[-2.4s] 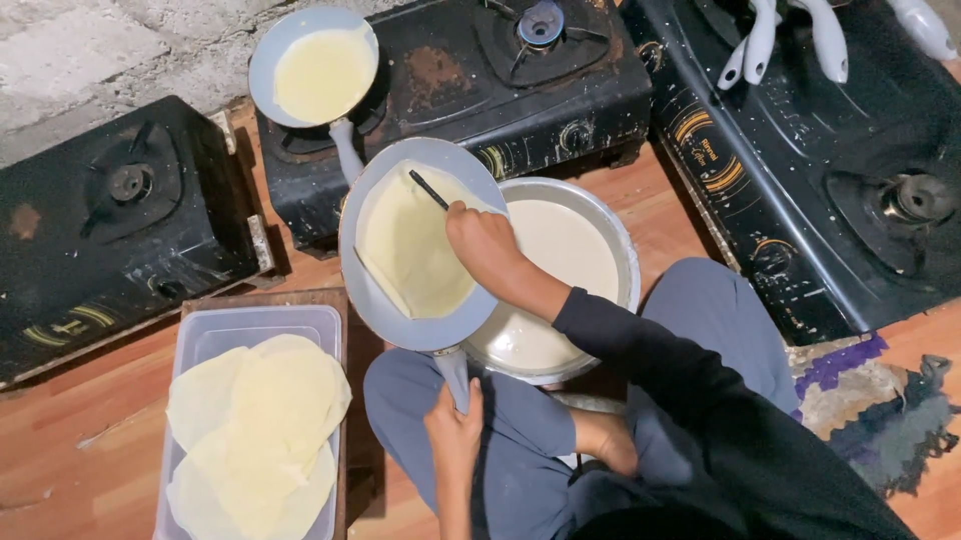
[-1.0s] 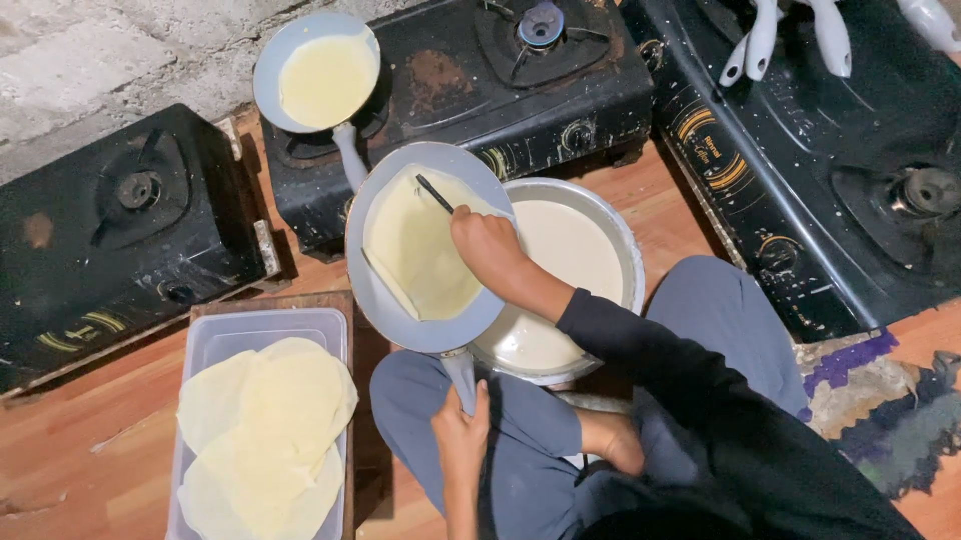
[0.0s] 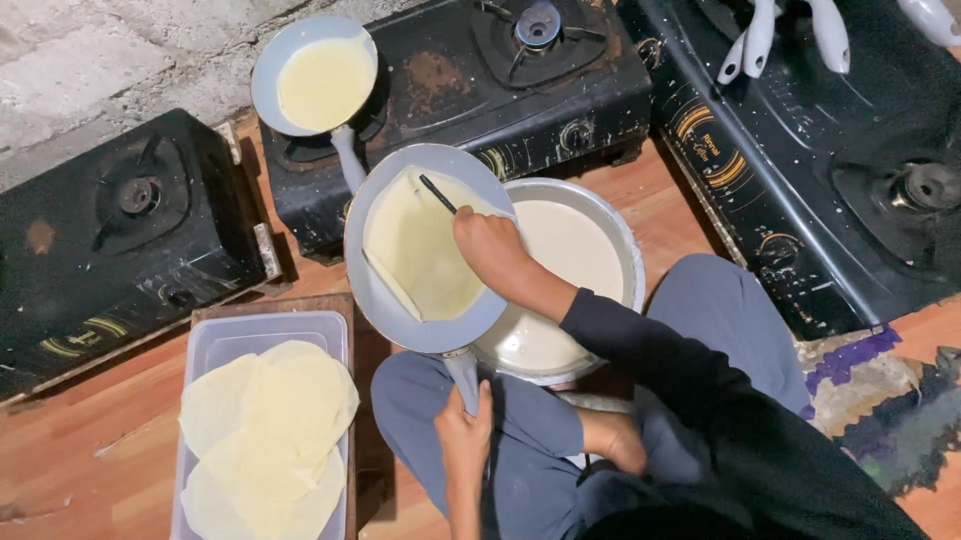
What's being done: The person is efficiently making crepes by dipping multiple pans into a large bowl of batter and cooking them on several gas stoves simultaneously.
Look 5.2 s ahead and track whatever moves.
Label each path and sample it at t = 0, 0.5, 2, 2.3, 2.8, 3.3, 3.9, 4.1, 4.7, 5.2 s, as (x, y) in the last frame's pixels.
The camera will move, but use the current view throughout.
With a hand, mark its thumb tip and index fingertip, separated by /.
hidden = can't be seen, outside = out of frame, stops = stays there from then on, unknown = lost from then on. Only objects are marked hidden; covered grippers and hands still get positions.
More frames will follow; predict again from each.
grey frying pan: (431, 249) (432, 252) (436, 251) (413, 259) (429, 247) (453, 252) (468, 250) stops
metal ladle with black handle: (467, 222) (469, 222) (479, 226) (571, 284) (583, 361) stops
left hand: (485, 388)/(481, 398) (487, 391)/(482, 399) (490, 391)/(485, 399) (482, 393)/(483, 407) (502, 401)/(498, 411) (527, 411)/(521, 420) stops
right hand: (468, 228)/(474, 232) (469, 226)/(474, 228) (475, 232)/(480, 232) (573, 294)/(564, 289) (619, 318)/(617, 316) (471, 205)/(472, 200) (454, 195)/(458, 189) (476, 186)/(476, 179) (463, 186)/(473, 185) (496, 180)/(494, 172)

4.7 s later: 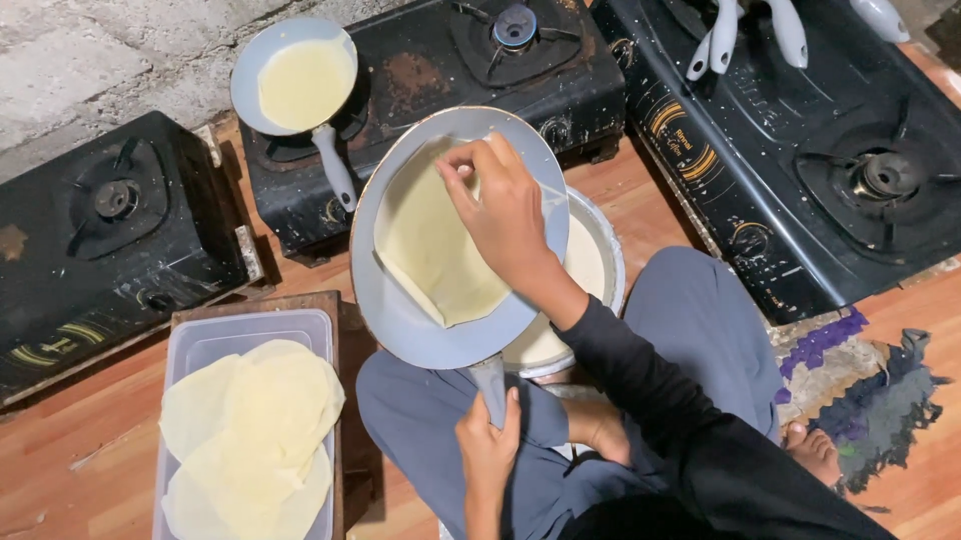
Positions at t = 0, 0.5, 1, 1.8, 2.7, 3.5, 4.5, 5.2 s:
right hand: (443, 170)/(452, 168) (475, 162)/(472, 154) (452, 169)/(466, 133) (485, 175)/(488, 174) (489, 142)/(493, 142) (465, 160)/(470, 156) (462, 164)/(464, 162) (465, 160)/(469, 154)

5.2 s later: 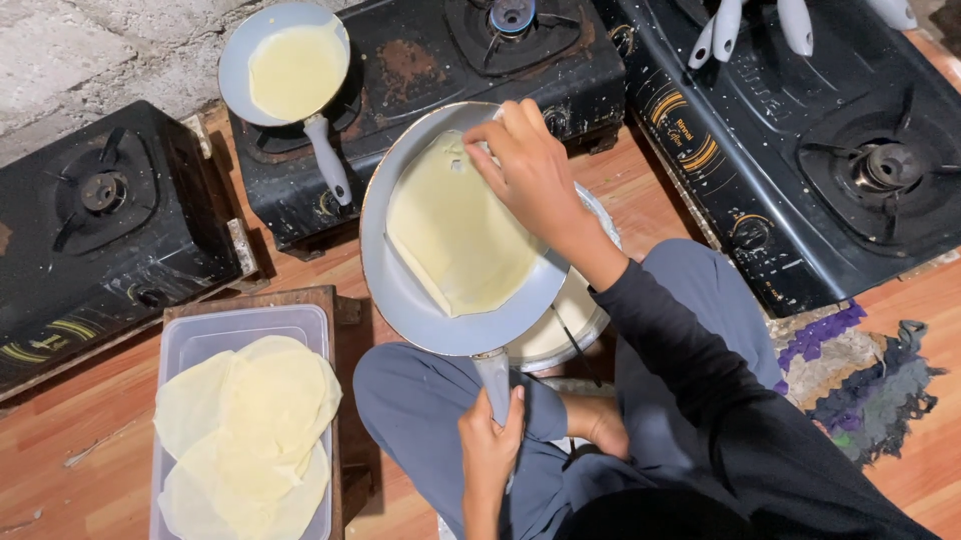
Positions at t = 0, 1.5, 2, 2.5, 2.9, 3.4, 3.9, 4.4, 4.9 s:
grey frying pan: (467, 229) (465, 228) (470, 225) (468, 226) (471, 229) (445, 219) (465, 202) (409, 237) (387, 248)
metal ladle with black handle: (565, 327) (565, 327) (565, 327) (565, 327) (565, 327) (565, 327) (565, 327) (561, 335) (565, 307)
tattered purple and grey rag: (851, 380) (851, 380) (851, 380) (851, 380) (851, 380) (851, 380) (890, 397) (881, 401) (881, 401)
left hand: (519, 394)/(510, 405) (517, 395)/(509, 406) (522, 396)/(512, 410) (520, 397)/(512, 409) (521, 397)/(513, 410) (510, 376)/(510, 389) (520, 357)/(521, 365) (482, 372)/(486, 384) (466, 381)/(472, 390)
right hand: (469, 147)/(474, 141) (524, 134)/(506, 152) (473, 153)/(477, 144) (486, 135)/(488, 128) (519, 158)/(528, 147) (898, 286)/(904, 282) (871, 315)/(882, 323) (579, 370)/(570, 358) (595, 329)/(584, 327)

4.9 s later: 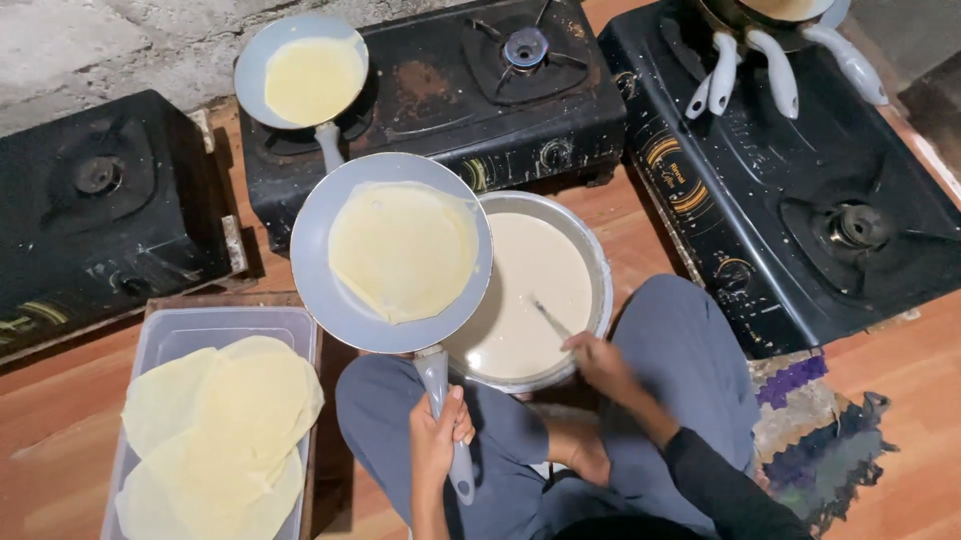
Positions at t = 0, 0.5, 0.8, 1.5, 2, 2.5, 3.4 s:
grey frying pan: (390, 253) (380, 257) (368, 263) (388, 277) (458, 280) (459, 278) (458, 261)
metal ladle with black handle: (557, 326) (564, 299) (568, 310) (581, 307) (571, 274) (555, 286) (630, 252)
left hand: (457, 391)/(461, 401) (455, 397)/(459, 402) (448, 395)/(453, 405) (462, 409)/(462, 419) (509, 416)/(510, 434) (510, 414)/(511, 432) (500, 389)/(500, 411)
right hand: (579, 353)/(569, 350) (565, 328)/(564, 333) (602, 396)/(598, 386) (655, 339)/(624, 337) (621, 265)/(624, 296) (588, 288)/(584, 316) (692, 272)/(687, 296)

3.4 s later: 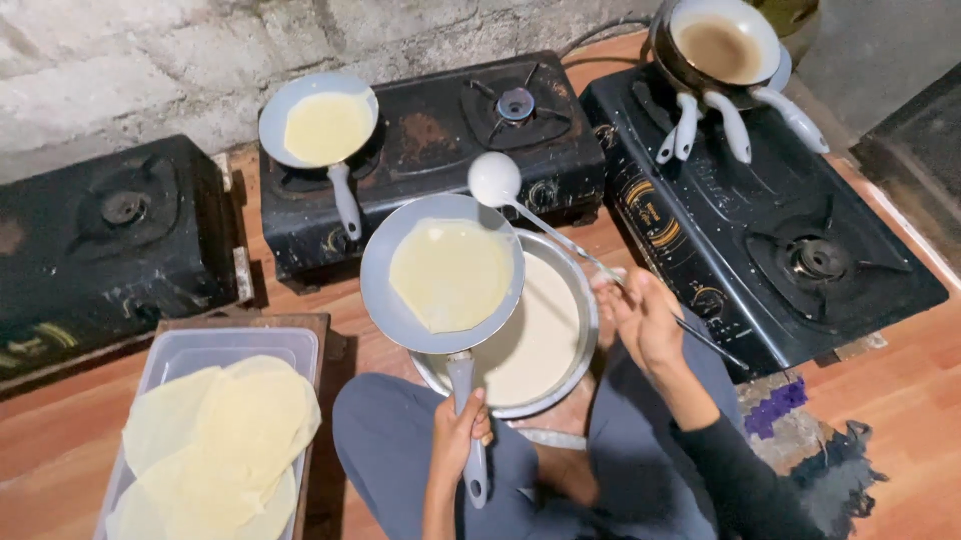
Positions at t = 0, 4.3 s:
grey frying pan: (443, 274) (501, 89)
metal ladle with black handle: (586, 256) (532, 422)
right hand: (640, 278)/(637, 298) (529, 435)/(532, 442)

